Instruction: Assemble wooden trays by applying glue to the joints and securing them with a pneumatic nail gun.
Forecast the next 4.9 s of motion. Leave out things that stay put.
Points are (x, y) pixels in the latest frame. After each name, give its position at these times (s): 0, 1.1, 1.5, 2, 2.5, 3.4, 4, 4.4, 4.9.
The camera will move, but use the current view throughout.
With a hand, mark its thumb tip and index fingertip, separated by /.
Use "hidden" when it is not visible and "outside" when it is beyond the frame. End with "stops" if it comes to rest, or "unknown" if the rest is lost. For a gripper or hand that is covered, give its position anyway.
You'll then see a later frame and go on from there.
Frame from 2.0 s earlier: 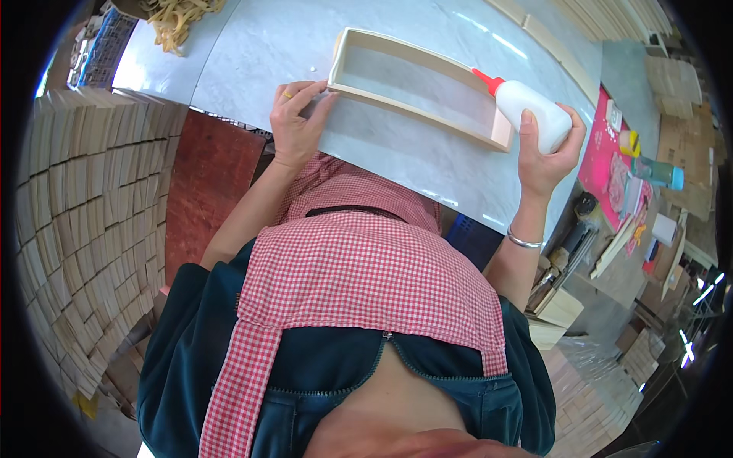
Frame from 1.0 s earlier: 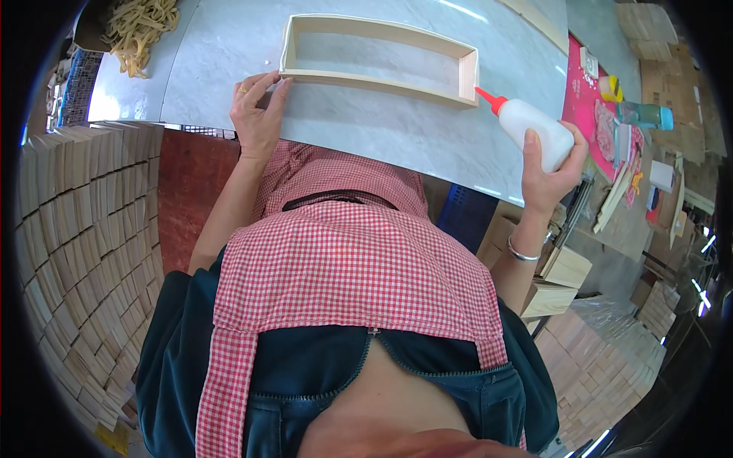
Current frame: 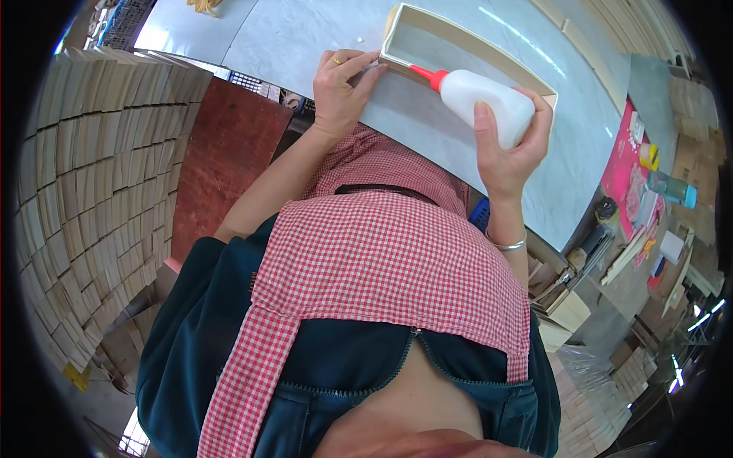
white glue bottle with red nozzle: hidden (586, 204) (599, 193) (601, 188) (598, 190) (622, 153) (628, 159) stops
thin wooden base panel: hidden hidden hidden hidden hidden hidden (566, 311) (564, 319) (624, 172)

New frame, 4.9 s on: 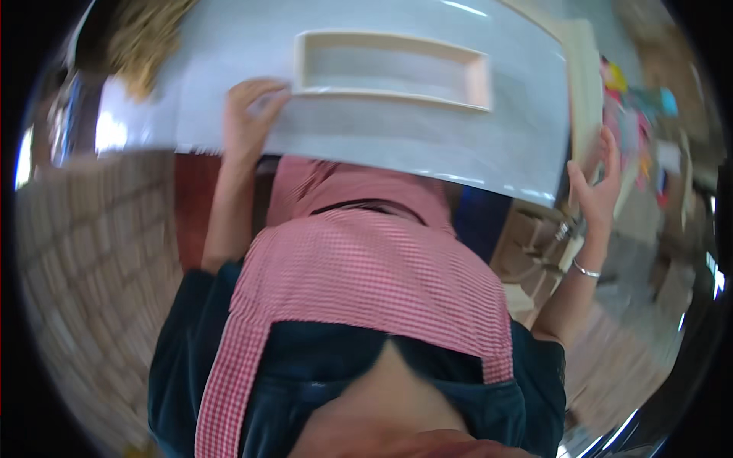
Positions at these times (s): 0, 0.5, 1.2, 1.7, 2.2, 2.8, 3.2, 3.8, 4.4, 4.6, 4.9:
rectangular wooden tray frame: (393, 70) (393, 70) (393, 70) (393, 70) (393, 70) (393, 70) (393, 70) (359, 82) (365, 82) (357, 79) (354, 78)
thin wooden base panel: (584, 103) (382, 60) (371, 67) (390, 68) (391, 71) (388, 69) (391, 66) (373, 55) (378, 58) (364, 53) (359, 52)
left hand: (284, 102)/(278, 86) (302, 104)/(290, 90) (299, 103)/(288, 96) (293, 104)/(285, 98) (289, 105)/(281, 97) (290, 106)/(282, 100) (257, 51)/(268, 47) (378, 142)/(397, 142) (273, 41)/(269, 29) (263, 69)/(255, 54) (255, 71)/(249, 61)
right hand: (573, 160)/(600, 134) (459, 95)/(437, 32) (444, 90)/(419, 40) (493, 87)/(496, 71) (488, 118)/(489, 117) (490, 118)/(491, 121) (474, 126)/(476, 126) (454, 21)/(437, 16) (423, 139)/(429, 135) (439, 118)/(447, 116) (445, 114)/(453, 116)

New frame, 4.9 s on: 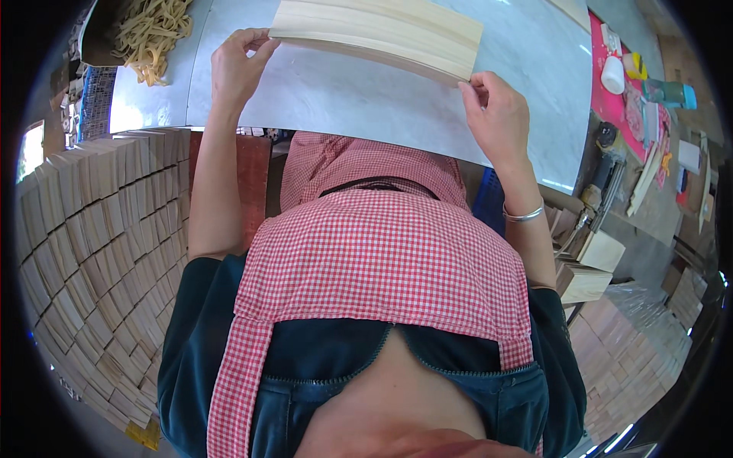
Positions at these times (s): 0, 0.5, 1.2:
rectangular wooden tray frame: (372, 50) (375, 51) (393, 61)
thin wooden base panel: (378, 26) (380, 25) (396, 32)
left hand: (272, 44)/(266, 35) (273, 38)/(267, 34) (301, 54)/(285, 45)
right hand: (466, 90)/(474, 92) (471, 87)/(472, 87) (497, 82)/(498, 84)

